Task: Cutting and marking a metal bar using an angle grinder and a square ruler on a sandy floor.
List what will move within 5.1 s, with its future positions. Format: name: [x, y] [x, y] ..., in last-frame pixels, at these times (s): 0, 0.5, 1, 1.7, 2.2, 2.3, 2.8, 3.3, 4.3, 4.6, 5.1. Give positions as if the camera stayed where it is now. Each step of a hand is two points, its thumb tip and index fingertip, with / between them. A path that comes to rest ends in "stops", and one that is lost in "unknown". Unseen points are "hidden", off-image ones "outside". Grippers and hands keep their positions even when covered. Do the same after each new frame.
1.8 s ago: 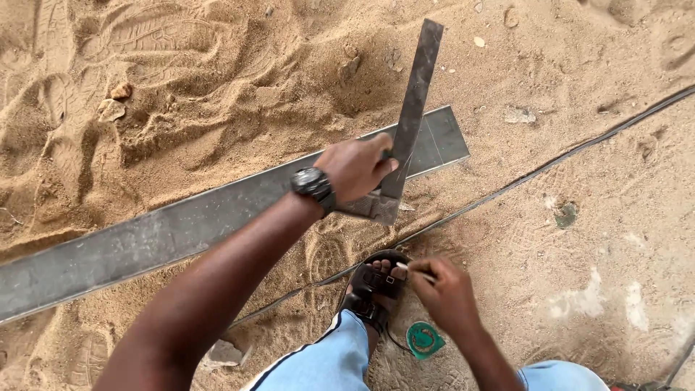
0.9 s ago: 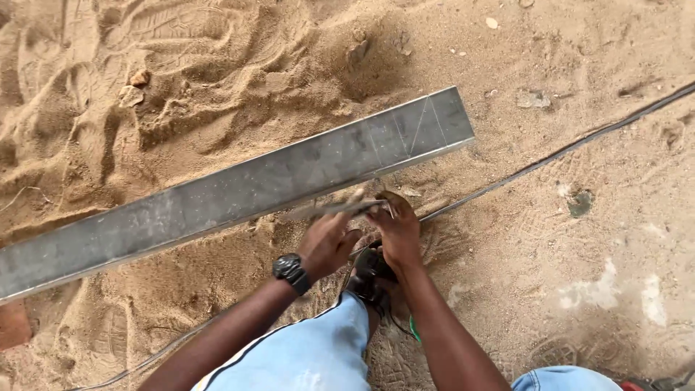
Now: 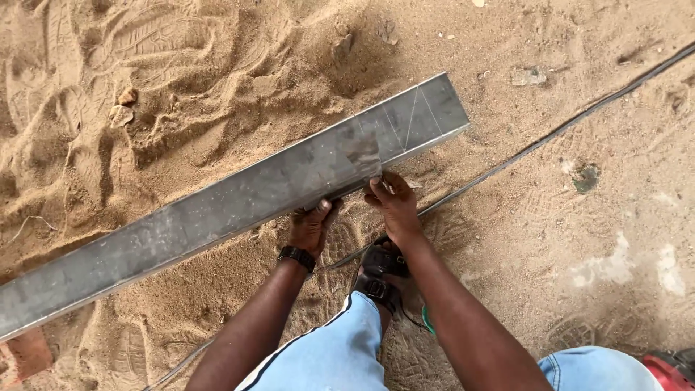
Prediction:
metal square ruler: [356, 176] [353, 177] [354, 174] [355, 174] [355, 174] [356, 172] [355, 171] [378, 162] [409, 151] stops
small white marking chalk: hidden [396, 218] [390, 201] [381, 175] [380, 175] [380, 172] [404, 201] [425, 226] [436, 238] [434, 237] [442, 157]
left hand: [327, 203]/[325, 193] [324, 197]/[320, 186] [324, 200]/[322, 187] [324, 200]/[321, 189] [323, 200]/[320, 189] [323, 199]/[320, 188] [324, 196]/[319, 184] [343, 193]/[336, 179] [372, 182]/[362, 166] stops
right hand: [373, 180]/[375, 174] [394, 224]/[394, 217] [392, 205]/[393, 198] [384, 182]/[386, 176] [384, 182]/[384, 178] [383, 179]/[384, 177] [413, 210]/[410, 211] [427, 234]/[426, 231] [438, 245]/[437, 244] [437, 244]/[435, 244] [444, 166]/[441, 163]

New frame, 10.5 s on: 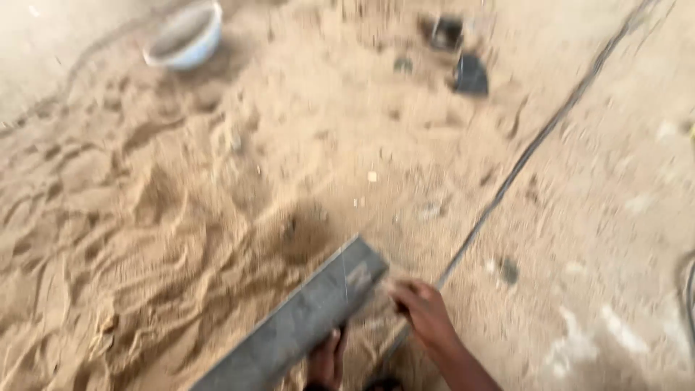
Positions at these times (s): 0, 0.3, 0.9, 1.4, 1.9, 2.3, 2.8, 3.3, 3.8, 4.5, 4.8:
metal square ruler: [358, 291] [359, 273] [347, 294] [335, 301] [331, 302] [333, 302] [334, 302] [334, 301] [335, 300] stops
small white marking chalk: [429, 323] [451, 340] [443, 348] [435, 356] [433, 358] [431, 359] [430, 361] [429, 357] [390, 334] [360, 299] [360, 298]
left hand: [334, 329]/[323, 315] [336, 319]/[320, 302] [324, 335]/[309, 319] [316, 335]/[308, 322] stops
right hand: [395, 285]/[393, 289] [459, 340]/[457, 342] [448, 363]/[446, 365] [440, 358]/[439, 361] [437, 359]/[436, 361] [435, 361]/[433, 363] [433, 363]/[431, 365] [435, 362]/[433, 364] [395, 338]/[395, 339] [363, 305]/[363, 301] [362, 303]/[361, 300]

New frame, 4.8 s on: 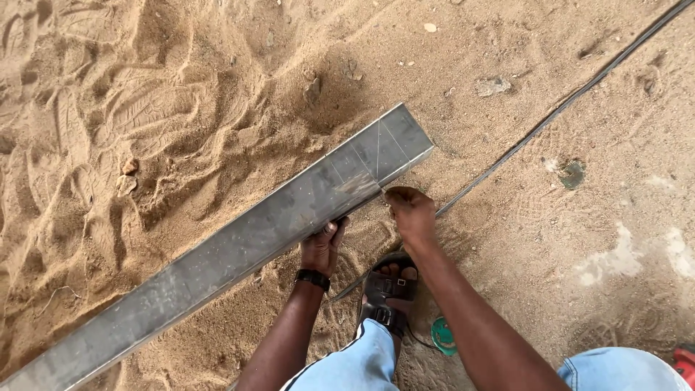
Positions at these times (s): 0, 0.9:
right hand: [387, 198]/[386, 194] [446, 213]/[445, 205]

